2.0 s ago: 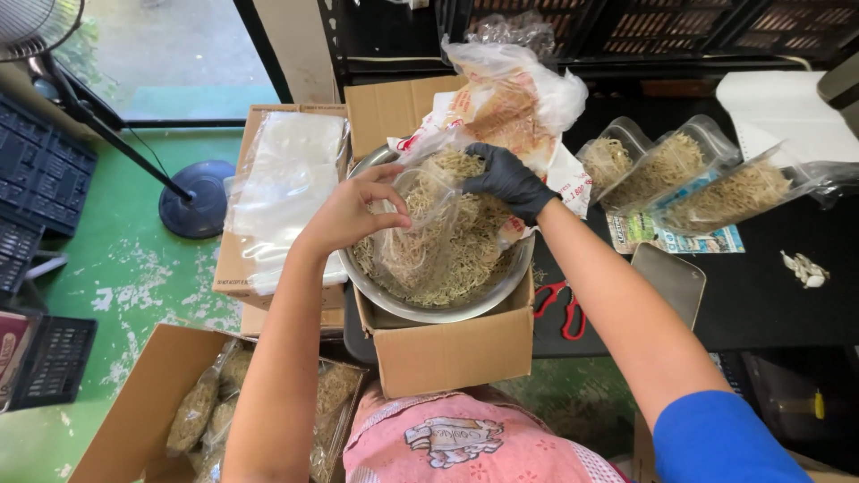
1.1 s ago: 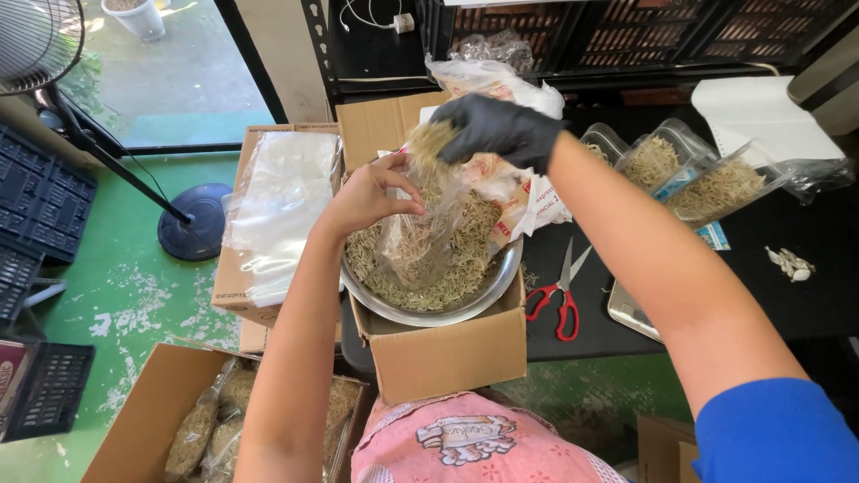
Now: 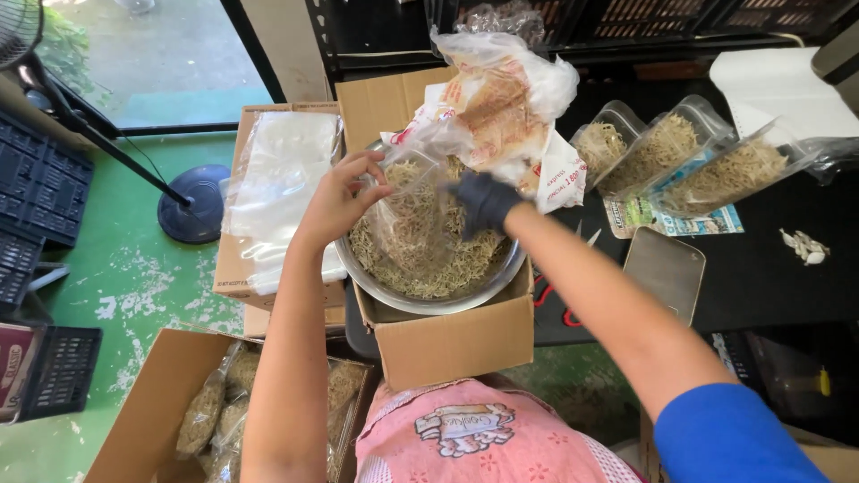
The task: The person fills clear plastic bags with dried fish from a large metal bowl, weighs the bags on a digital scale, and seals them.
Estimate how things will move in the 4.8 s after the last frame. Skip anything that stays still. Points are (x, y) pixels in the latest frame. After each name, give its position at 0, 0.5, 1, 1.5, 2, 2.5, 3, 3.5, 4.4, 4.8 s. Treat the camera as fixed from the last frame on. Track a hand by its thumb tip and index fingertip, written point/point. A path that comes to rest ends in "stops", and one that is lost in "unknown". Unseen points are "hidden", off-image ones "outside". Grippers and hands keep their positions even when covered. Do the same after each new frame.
clear plastic bag of dried fish: (411, 215) (422, 215) (422, 227) (417, 242) (430, 210) (653, 221) (705, 253) (712, 251) (727, 252) (727, 252)
handful of dried fish: hidden (497, 121) (433, 177) hidden hidden hidden hidden hidden hidden hidden
left hand: (393, 191)/(386, 184) (415, 195)/(410, 196) (430, 214)/(432, 203) (423, 226)/(423, 217) (432, 153)/(428, 152) (699, 165)/(703, 156) (717, 259)/(737, 240) (718, 260)/(765, 221) (396, 202)/(398, 195) (391, 196)/(396, 189)
right hand: (457, 253)/(460, 194) (491, 141)/(481, 105) (439, 203)/(413, 160) (428, 214)/(409, 206) (484, 146)/(440, 135) (717, 185)/(712, 169) (738, 266)/(741, 254) (765, 259)/(762, 236) (436, 228)/(423, 217) (443, 203)/(452, 179)

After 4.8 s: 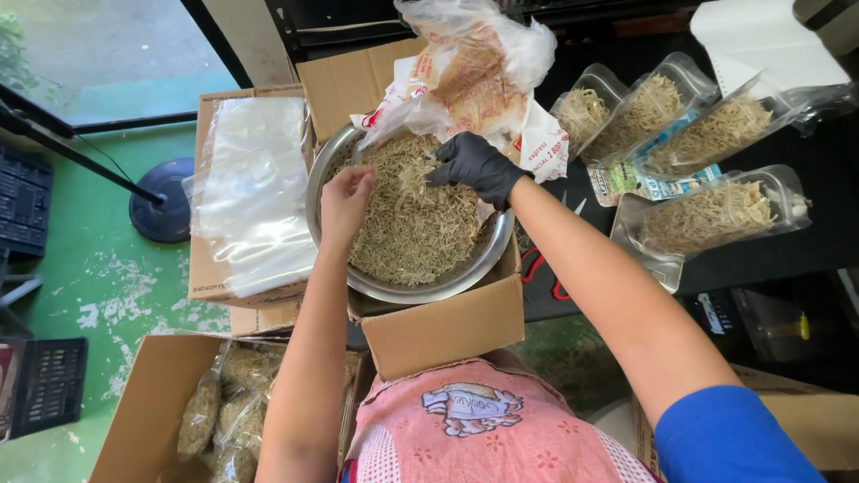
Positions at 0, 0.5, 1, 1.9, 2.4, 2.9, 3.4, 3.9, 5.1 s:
clear plastic bag of dried fish: (711, 215) (711, 215) (711, 215) (689, 217) (712, 204) stops
handful of dried fish: (421, 180) (484, 148) (773, 159) hidden hidden hidden hidden hidden hidden
handful of dried fish: hidden hidden hidden hidden hidden hidden (393, 197) (428, 185) (676, 148)
left hand: (369, 179)/(373, 171) (440, 159)/(459, 158) (516, 162)/(519, 148) (695, 181)/(692, 180) (683, 178)/(684, 172) (412, 157)/(417, 150) (350, 200)/(355, 193) (383, 180)/(386, 169) (617, 151)/(623, 153)
right hand: (424, 182)/(432, 155) (492, 143)/(501, 135) (788, 167)/(812, 146) (696, 210)/(704, 209) (722, 194)/(722, 196) (458, 185)/(456, 181) (402, 206)/(406, 183) (433, 200)/(442, 169) (672, 156)/(680, 141)

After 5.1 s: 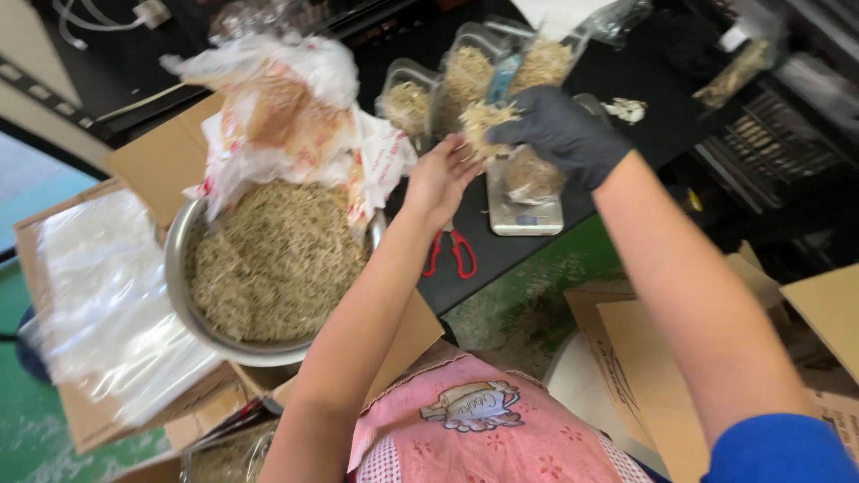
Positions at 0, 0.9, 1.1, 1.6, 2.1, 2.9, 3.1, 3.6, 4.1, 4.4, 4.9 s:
clear plastic bag of dried fish: (537, 174) (542, 166) (543, 163) (549, 152) stops
handful of dried fish: hidden hidden hidden hidden hidden (299, 233) (299, 234) (311, 229) (321, 204) (480, 127) hidden
left hand: (450, 139)/(462, 136) (533, 129)/(535, 127) (530, 131)/(534, 128) (402, 167)/(398, 151) (259, 272)/(245, 257) (269, 264)/(260, 241) (275, 263)/(266, 241) (268, 262)/(260, 242) (286, 227)/(303, 210) (426, 147)/(446, 143) (500, 127)/(515, 125)
right hand: (483, 137)/(486, 119) (538, 160)/(541, 159) (533, 160)/(537, 157) (413, 166)/(424, 163) (314, 236)/(302, 225) (292, 238)/(299, 213) (293, 237)/(300, 213) (310, 221)/(314, 199) (326, 196)/(331, 186) (495, 116)/(506, 100) (601, 113)/(590, 105)

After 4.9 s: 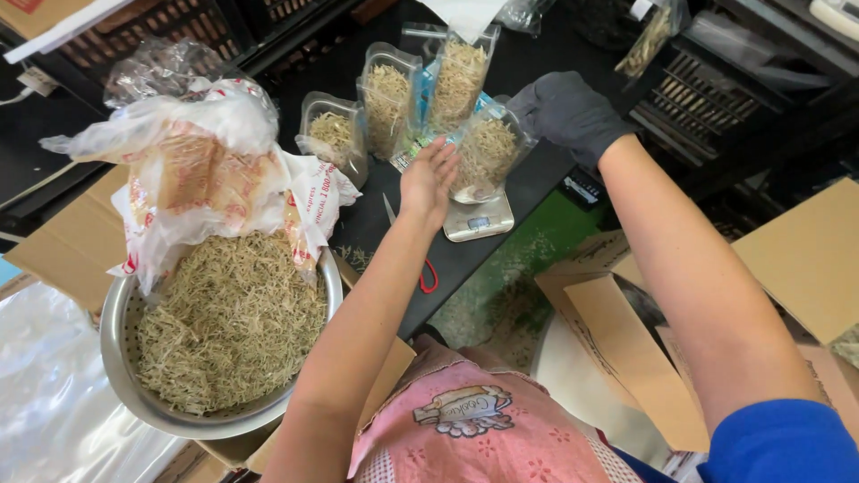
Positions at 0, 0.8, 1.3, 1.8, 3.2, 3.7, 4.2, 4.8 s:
clear plastic bag of dried fish: (487, 154) (477, 170) (478, 175) (395, 190) (218, 397) (248, 405) (237, 422) (239, 399)
left hand: (429, 147)/(444, 141) (414, 203)/(417, 193) (473, 156)/(473, 157) (349, 135)/(353, 153) (150, 353)/(151, 344) (206, 342)/(216, 338) (196, 361)/(198, 353) (180, 346)/(185, 340)
right hand: (524, 116)/(513, 108) (483, 146)/(496, 156) (503, 177)/(510, 165) (418, 115)/(398, 98) (159, 339)/(160, 330) (175, 371)/(168, 356) (195, 356)/(187, 350) (224, 326)/(223, 322)

